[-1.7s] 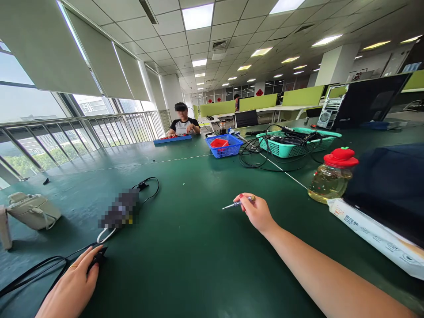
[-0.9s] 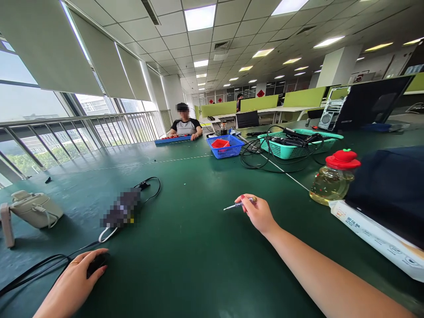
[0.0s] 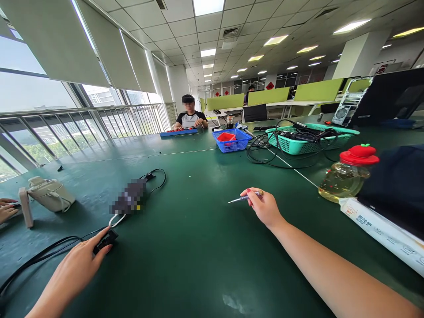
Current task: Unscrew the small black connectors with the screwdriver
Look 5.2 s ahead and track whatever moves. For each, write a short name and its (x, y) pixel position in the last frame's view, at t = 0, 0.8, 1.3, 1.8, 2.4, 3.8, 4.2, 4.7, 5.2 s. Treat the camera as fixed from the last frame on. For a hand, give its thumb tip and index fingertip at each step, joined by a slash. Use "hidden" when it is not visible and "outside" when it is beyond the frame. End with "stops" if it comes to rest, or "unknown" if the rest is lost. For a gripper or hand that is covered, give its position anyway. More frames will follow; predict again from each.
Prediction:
small screwdriver: (246, 197) (245, 197) (245, 195) (242, 191) (235, 221) (233, 225) (234, 220) stops
small black connector body: (106, 240) (106, 246) (188, 217) (222, 204) (220, 206) (219, 205) stops
left hand: (108, 241)/(108, 228) (109, 244)/(105, 233) (186, 219)/(189, 210) (223, 208)/(225, 197) (221, 209)/(224, 201) (219, 208)/(222, 199) stops
right hand: (245, 189)/(241, 197) (246, 188)/(241, 197) (246, 188)/(241, 194) (239, 197)/(235, 196) (226, 224)/(232, 225) (229, 227)/(232, 230) (228, 219)/(232, 225) stops

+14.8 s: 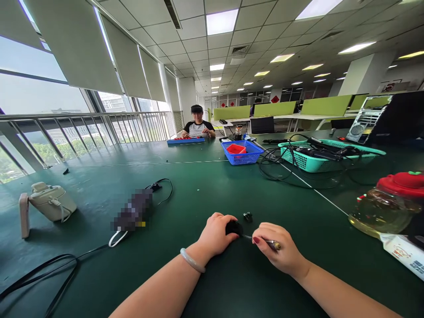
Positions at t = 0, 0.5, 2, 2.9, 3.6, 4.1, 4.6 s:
small screwdriver: (262, 241) (264, 234) (262, 247) (272, 212) (268, 216) (265, 219) (270, 220)
small black connector insert with metal contacts: (247, 216) (247, 216) (247, 216) (247, 216) (247, 216) (247, 216) (241, 228)
left hand: (238, 237)/(237, 221) (238, 237)/(238, 222) (241, 241)/(239, 229) (231, 220)/(232, 212) (229, 218)/(224, 220) (243, 237)/(240, 228) (245, 237)/(242, 219)
right hand: (254, 236)/(258, 248) (255, 224)/(262, 242) (250, 245)/(259, 253) (272, 205)/(269, 213) (266, 209)/(263, 218) (265, 212)/(261, 221) (272, 210)/(267, 223)

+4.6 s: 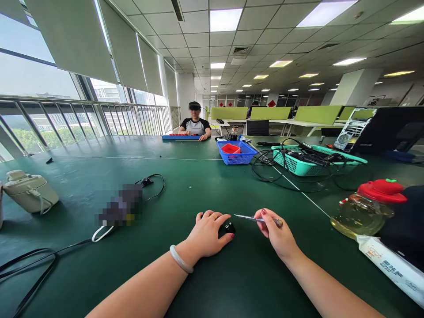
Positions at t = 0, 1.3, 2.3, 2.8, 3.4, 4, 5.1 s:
small black connector body: (225, 231) (123, 257) (95, 261) (97, 258) (99, 252) (98, 255) (105, 246)
small black connector insert with metal contacts: (230, 226) (124, 259) (84, 255) hidden hidden hidden hidden
left hand: (233, 235)/(232, 217) (125, 259)/(130, 249) (87, 255)/(93, 237) (92, 242)/(88, 253) (107, 246)/(90, 262) (78, 269)/(79, 254) (101, 251)/(104, 237)

